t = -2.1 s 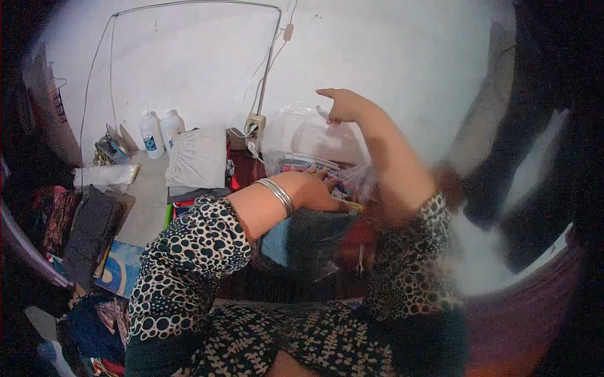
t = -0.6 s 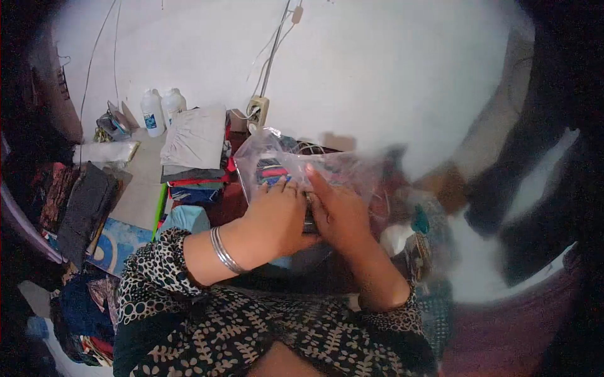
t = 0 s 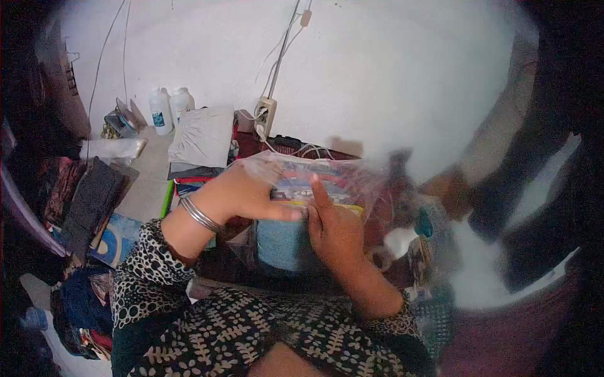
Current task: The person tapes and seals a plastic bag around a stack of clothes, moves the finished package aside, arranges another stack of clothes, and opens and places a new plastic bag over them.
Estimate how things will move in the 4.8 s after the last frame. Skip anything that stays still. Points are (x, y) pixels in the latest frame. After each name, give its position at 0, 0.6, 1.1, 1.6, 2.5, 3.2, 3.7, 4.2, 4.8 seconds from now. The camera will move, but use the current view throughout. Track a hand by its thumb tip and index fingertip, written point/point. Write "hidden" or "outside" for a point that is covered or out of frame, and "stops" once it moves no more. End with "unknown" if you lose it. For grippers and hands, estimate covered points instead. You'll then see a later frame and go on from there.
clear plastic bag with a stack of folded clothes: (304, 207) (299, 206) (297, 205) (296, 203) (301, 202) (312, 196) (315, 202) (316, 200) (320, 200)
left hand: (293, 223)/(286, 171) (240, 174)/(240, 153) (235, 171)/(233, 159) (234, 158)/(238, 140) (244, 194)/(248, 185) (305, 237)/(317, 205) (307, 234)/(322, 203) stops
right hand: (313, 215)/(315, 175) (318, 218)/(319, 181) (316, 214)/(318, 179) (317, 213)/(316, 177) (317, 211)/(318, 179) (331, 218)/(352, 196) (362, 186)/(377, 139) (372, 178)/(374, 154) (389, 178)/(395, 149)

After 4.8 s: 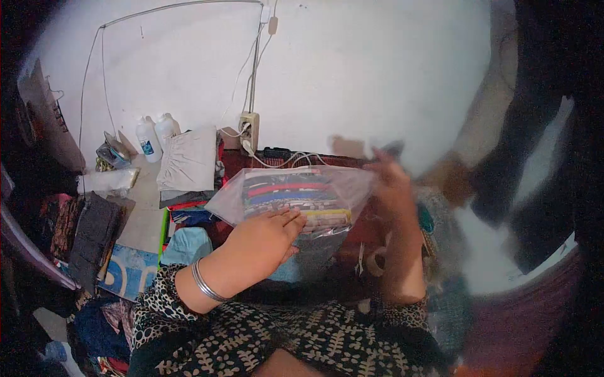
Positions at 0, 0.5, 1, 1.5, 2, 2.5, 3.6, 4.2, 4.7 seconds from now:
clear plastic bag with a stack of folded clothes: (302, 213) (300, 211) (302, 211) (296, 208) (296, 210) (290, 213) (285, 220) stops
left hand: (292, 249)/(303, 217) (292, 249)/(301, 215) (292, 249)/(301, 216) (291, 249)/(299, 216) (291, 247)/(301, 216) (292, 249)/(299, 220) (287, 252)/(276, 222) (287, 252)/(281, 221) (286, 252)/(283, 226)
right hand: (371, 179)/(373, 149) (372, 180)/(371, 153) (379, 149)/(379, 150) (366, 200)/(363, 178) (366, 146)/(368, 144) (306, 197)/(307, 198) (290, 211)/(278, 198) (295, 221)/(291, 207) (302, 223)/(302, 205)

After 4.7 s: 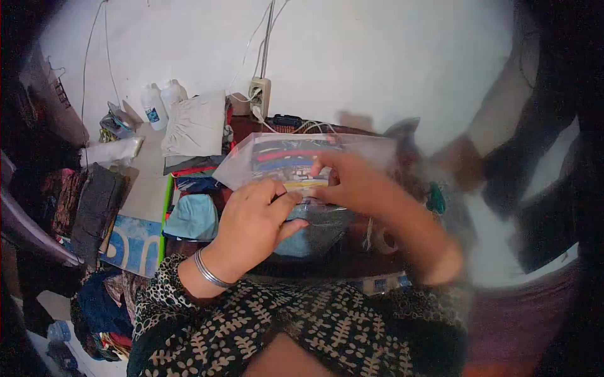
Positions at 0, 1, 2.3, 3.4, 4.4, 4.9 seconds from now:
clear plastic bag with a stack of folded clothes: (300, 191) (322, 191) (312, 202) (311, 199) stops
left hand: (297, 227)/(296, 198) (329, 211)/(323, 174) (370, 165)/(348, 156) (363, 162)/(355, 149) (346, 169)/(345, 166) (333, 186)/(347, 172)
right hand: (317, 196)/(317, 175) (402, 163)/(402, 168) (383, 144)/(385, 127) (383, 148)/(380, 135) (396, 152)/(388, 146) (384, 145)/(373, 130)

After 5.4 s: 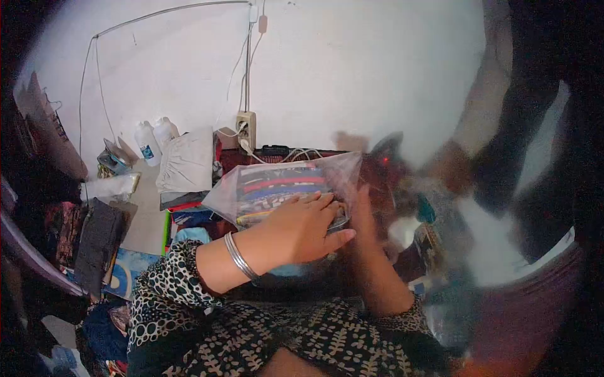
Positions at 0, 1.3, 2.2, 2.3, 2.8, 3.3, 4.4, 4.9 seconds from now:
clear plastic bag with a stack of folded clothes: (288, 207) (284, 216) (284, 214) (284, 214) (287, 213) (291, 217) (298, 225) (289, 227)
left hand: (345, 233)/(337, 204) (290, 225)/(287, 198) (297, 234)/(286, 200) (298, 234)/(287, 199) (295, 233)/(283, 199) (288, 227)/(284, 203) (288, 220)/(286, 195) (292, 234)/(287, 205)
right hand: (365, 179)/(335, 167) (315, 218)/(306, 198) (328, 194)/(324, 200) (321, 157)/(314, 166) (293, 151)/(307, 165) (376, 185)/(379, 188) (373, 284)/(362, 282) (392, 290)/(393, 292)

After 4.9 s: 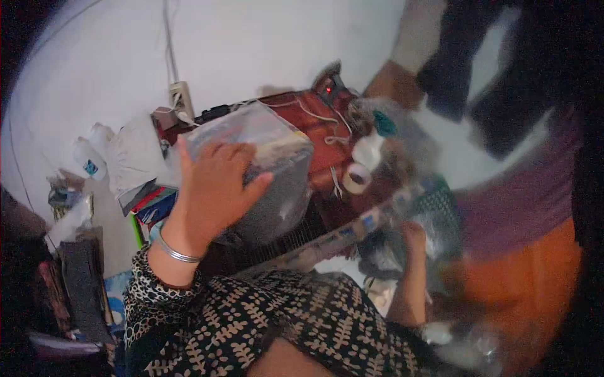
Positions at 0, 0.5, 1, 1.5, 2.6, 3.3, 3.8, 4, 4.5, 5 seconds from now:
clear plastic bag with a stack of folded clothes: (257, 170) (243, 171) (245, 164) (253, 162) (256, 161) (269, 159) (265, 183) (256, 181) (255, 173) (204, 164)
piece of clear tape: hidden (278, 123) (297, 159) (307, 160) hidden hidden hidden hidden hidden hidden
left hand: (262, 176)/(248, 147) (270, 186)/(248, 154) (292, 184)/(262, 152) (306, 198)/(280, 150) (300, 199)/(282, 154) (287, 182)/(262, 144) (260, 173)/(244, 142) (243, 167)/(232, 138) (230, 160)/(221, 136) (216, 176)/(195, 140)
right hand: (400, 224)/(402, 225) (330, 116)/(288, 124) (347, 131)/(302, 155) (354, 127)/(312, 157) (318, 185)/(320, 156) (446, 188)/(451, 179) (412, 231)/(397, 235) (402, 225)/(389, 230) (400, 225)/(398, 226) (387, 161)/(389, 158)

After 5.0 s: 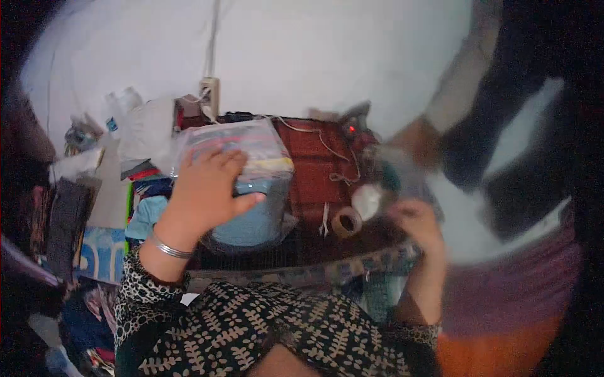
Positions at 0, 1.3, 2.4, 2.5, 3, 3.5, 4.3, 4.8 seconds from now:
clear plastic bag with a stack of folded clothes: (243, 179) (263, 177) (268, 178) (269, 180) (269, 182) (255, 175) (246, 184) (255, 181)
piece of clear tape: (382, 215) (276, 150) (279, 148) (279, 148) hidden hidden hidden hidden
left hand: (253, 194)/(238, 154) (289, 223)/(267, 170) (290, 219)/(263, 167) (288, 221)/(267, 167) (288, 220)/(266, 168) (250, 205)/(238, 149) (182, 135)/(191, 149) (200, 102)/(209, 112)
right hand: (390, 214)/(391, 211) (293, 150)/(288, 155) (278, 146)/(296, 141) (283, 151)/(302, 139) (286, 136)/(288, 133) (308, 122)/(308, 120) (226, 205)/(222, 161) (242, 185)/(229, 163)

